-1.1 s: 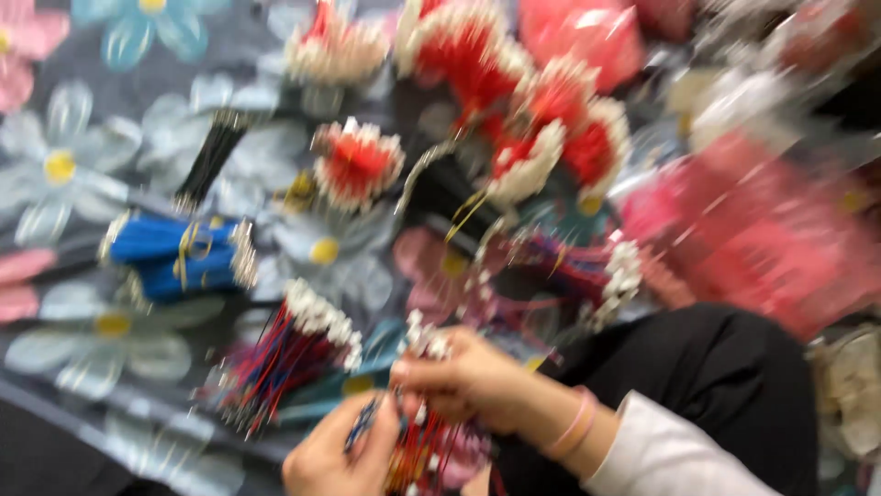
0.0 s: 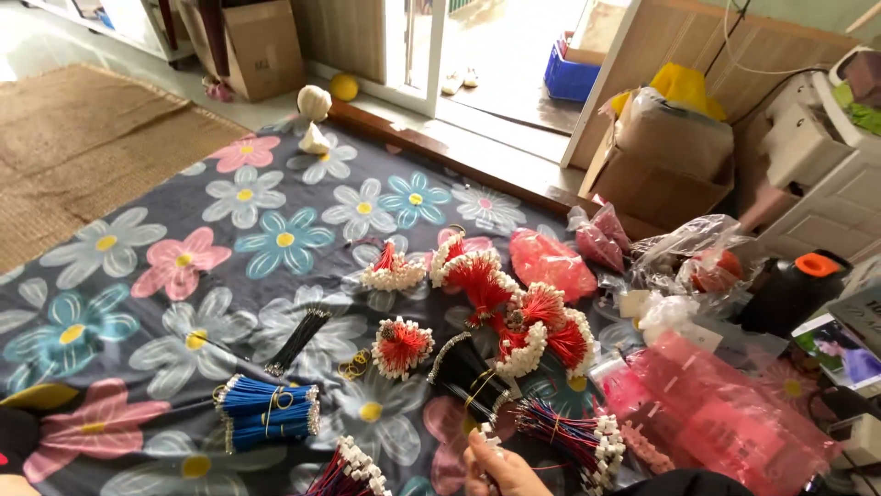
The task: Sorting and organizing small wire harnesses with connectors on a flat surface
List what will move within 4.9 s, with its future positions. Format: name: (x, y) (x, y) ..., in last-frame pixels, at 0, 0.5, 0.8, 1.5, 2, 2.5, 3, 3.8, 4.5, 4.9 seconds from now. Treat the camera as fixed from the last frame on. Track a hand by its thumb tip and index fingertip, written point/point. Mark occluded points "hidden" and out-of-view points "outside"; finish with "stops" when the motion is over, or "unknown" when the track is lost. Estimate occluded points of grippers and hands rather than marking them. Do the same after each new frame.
small bunch of red and blue wire harnesses with white connectors: (487, 441) (476, 459) (469, 469) (451, 495) outside (471, 478) (474, 489) (471, 489) (467, 491) (491, 455)
right hand: (471, 434)/(471, 465) outside outside outside/(432, 481) outside outside outside outside outside (463, 454)/(457, 478)

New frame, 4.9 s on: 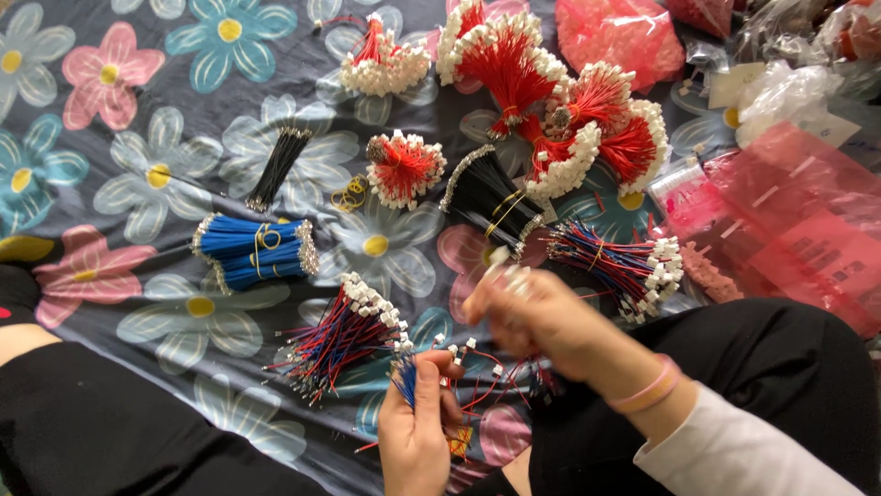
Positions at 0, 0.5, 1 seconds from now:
small bunch of red and blue wire harnesses with white connectors: (516, 289) (528, 279) (545, 298)
left hand: (423, 367)/(450, 363) (423, 361)/(446, 358) (431, 366)/(434, 376)
right hand: (481, 293)/(474, 316) (505, 302)/(526, 282) (467, 349)/(473, 343)

